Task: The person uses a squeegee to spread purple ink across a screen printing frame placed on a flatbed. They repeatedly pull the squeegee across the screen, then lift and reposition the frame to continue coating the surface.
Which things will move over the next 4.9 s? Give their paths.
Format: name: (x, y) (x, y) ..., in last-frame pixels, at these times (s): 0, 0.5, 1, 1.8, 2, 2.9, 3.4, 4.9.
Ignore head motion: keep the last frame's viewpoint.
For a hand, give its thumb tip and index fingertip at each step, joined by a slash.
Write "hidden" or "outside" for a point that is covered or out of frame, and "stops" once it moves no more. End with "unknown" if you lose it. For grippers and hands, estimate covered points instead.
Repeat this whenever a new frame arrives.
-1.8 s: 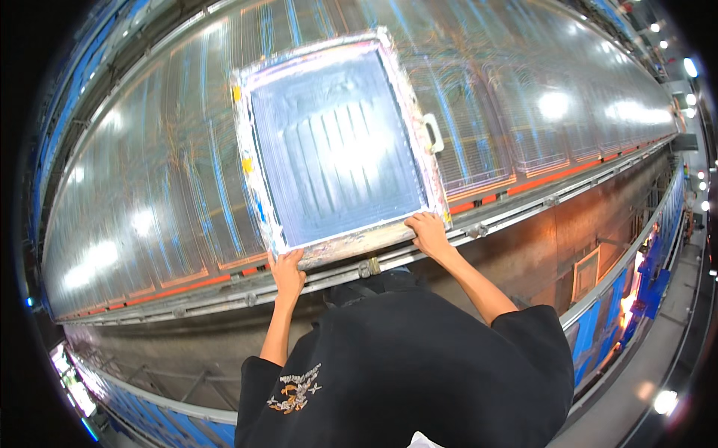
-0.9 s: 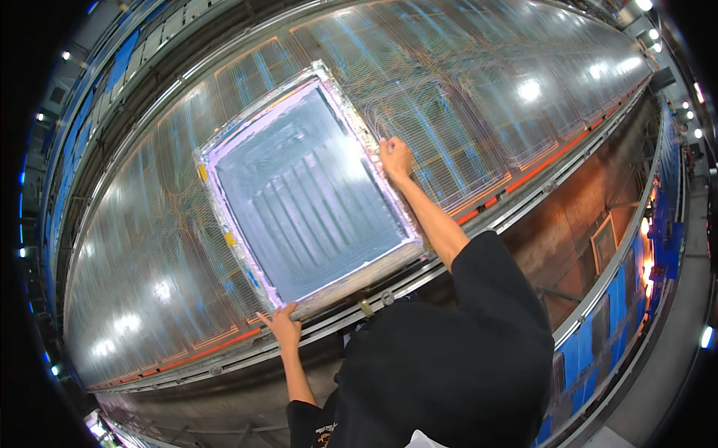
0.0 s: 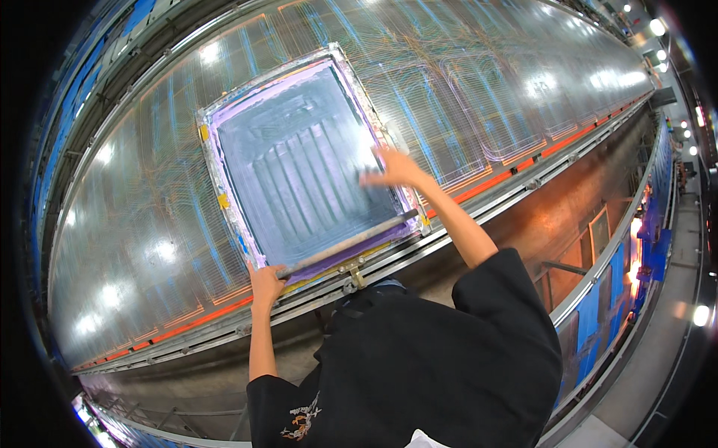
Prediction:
wooden squeegee: (348, 243) (344, 262) (296, 140) (301, 163) (340, 250) (357, 257) (360, 255) (343, 261)
left hand: (284, 282)/(283, 269) (288, 293)/(291, 274) (245, 175)/(245, 155) (248, 203)/(248, 181) (288, 286)/(286, 264) (293, 293)/(292, 275) (298, 294)/(297, 275) (290, 293)/(290, 273)
right hand: (364, 184)/(370, 152) (405, 245)/(393, 238) (349, 118)/(336, 110) (355, 139)/(344, 134) (399, 231)/(387, 221) (397, 121)/(403, 135) (399, 112)/(405, 125) (412, 239)/(398, 231)

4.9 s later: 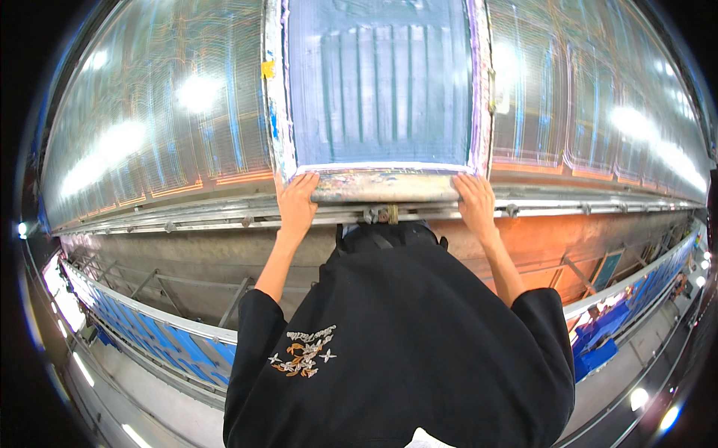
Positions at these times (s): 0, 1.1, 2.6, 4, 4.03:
metal screen printing frame: (381, 76) (381, 76) (349, 55) (360, 57) (360, 57)
wooden squeegee: (385, 186) (379, 45) (372, 181) (362, 90) (360, 71)
left hand: (310, 199)/(318, 177) (298, 62)/(306, 44) (283, 197)/(288, 182) (272, 112)/(279, 81) (272, 92)/(280, 62)
right hand: (467, 195)/(457, 180) (464, 53)/(457, 40) (484, 47)/(483, 61) (454, 107)/(440, 82) (454, 88)/(439, 64)

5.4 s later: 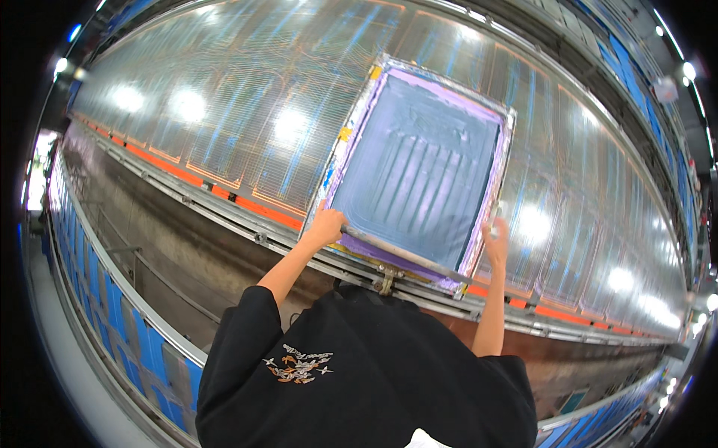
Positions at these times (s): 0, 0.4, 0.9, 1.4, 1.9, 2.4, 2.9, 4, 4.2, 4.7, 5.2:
metal screen printing frame: (417, 174) (420, 178) (360, 143) (343, 144) (341, 144) (341, 144) (341, 144) (341, 144) (341, 144) (345, 136) (338, 144)
wooden squeegee: (404, 253) (401, 265) (327, 231) (308, 223) (295, 220) (329, 156) (369, 66) (313, 220) (307, 223) (308, 232) (303, 227)
left hand: (335, 231)/(344, 227) (332, 242)/(342, 233) (268, 209)/(276, 199) (249, 195)/(258, 190) (238, 195)/(252, 190) (267, 146)/(284, 131) (315, 54)/(322, 48) (245, 192)/(257, 187) (244, 197)/(256, 189) (240, 202)/(255, 194) (236, 198)/(250, 189)
right hand: (481, 231)/(490, 227) (511, 198)/(511, 208) (455, 168)/(453, 178) (421, 163)/(436, 165) (345, 254)/(343, 236) (373, 176)/(372, 161) (404, 83)/(405, 76) (385, 184)/(410, 189) (420, 169)/(421, 186) (432, 154)/(422, 175) (419, 168)/(409, 183)

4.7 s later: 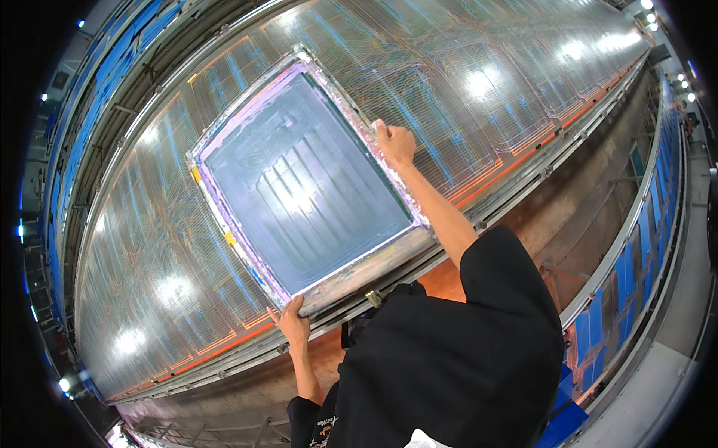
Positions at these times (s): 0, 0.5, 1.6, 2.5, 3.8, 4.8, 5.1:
metal screen printing frame: (303, 185) (304, 195) (308, 203) (308, 203) (305, 196) (299, 200) (299, 200)
wooden squeegee: (365, 272) (357, 274) (348, 290) (264, 130) (356, 273) (346, 283) (340, 278)
left hand: (300, 315)/(301, 297) (294, 316)/(294, 298) (300, 323)/(298, 304) (223, 163)/(223, 152) (303, 308)/(304, 294) (295, 308)/(291, 300) (284, 308)/(286, 296)
right hand: (378, 123)/(388, 144) (378, 142)/(382, 159) (410, 259)/(394, 249) (310, 103)/(304, 98) (386, 123)/(394, 132) (377, 146)/(385, 129) (409, 258)/(395, 238)

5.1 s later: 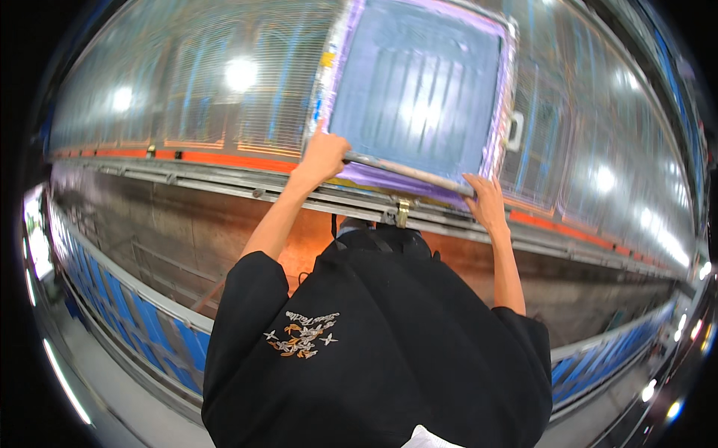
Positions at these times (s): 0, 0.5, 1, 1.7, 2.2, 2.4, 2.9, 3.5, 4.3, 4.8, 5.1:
metal screen printing frame: (417, 92) (417, 92) (417, 92) (417, 92) (417, 92) (418, 97) (381, 80) (289, 82) (286, 70) stops
wooden squeegee: (406, 172) (399, 171) (428, 13) (401, 157) (408, 181) (411, 187) (377, 184) (279, 166) (256, 165) outside outside
left hand: (338, 161)/(346, 153) (329, 172)/(342, 147) outside (333, 148)/(346, 134) (337, 170)/(344, 163) (335, 177)/(344, 166) (297, 177)/(311, 161) (223, 160)/(233, 151) (206, 165)/(218, 147) (254, 10)/(259, 3) (253, 8)/(260, 0)
right hand: (463, 200)/(466, 179) (465, 195)/(459, 173) (492, 28)/(492, 21) (467, 180)/(463, 164) (512, 125)/(518, 128) (519, 108)/(514, 121) (508, 93)/(503, 107) (413, 76)/(424, 85) (315, 179)/(309, 163) (360, 2)/outside outside

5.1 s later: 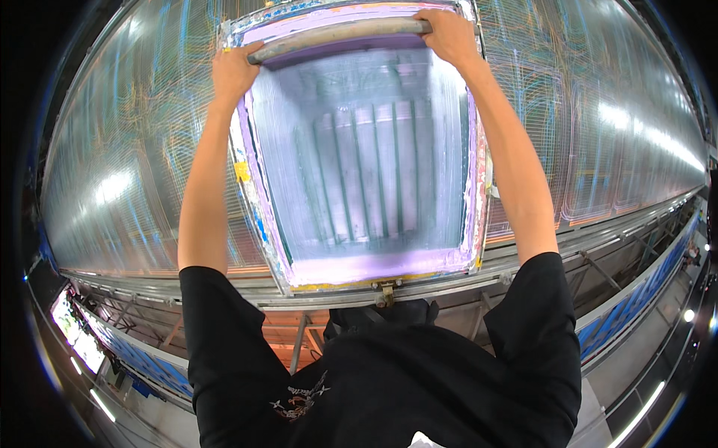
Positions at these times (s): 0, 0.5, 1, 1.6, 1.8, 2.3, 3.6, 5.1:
metal screen printing frame: (359, 151) (359, 151) (359, 151) (382, 153) (383, 149) (379, 159) (371, 148) (371, 148)
wooden squeegee: (339, 34) (371, 254) (377, 248) (382, 260) (381, 257) (377, 261) (354, 157) (383, 253)
left hand: (257, 60)/(263, 44) (297, 266)/(304, 248) (297, 273)/(303, 259) (298, 289)/(305, 271) (297, 287)/(305, 268) (292, 296)/(299, 277) (264, 189)/(267, 159) (299, 272)/(306, 258)
right hand: (423, 32)/(421, 20) (442, 250)/(434, 239) (485, 149)/(509, 146) (511, 134)/(506, 136) (502, 135)/(497, 139) (482, 130)/(477, 136) (439, 152)/(428, 133) (484, 142)/(495, 142)

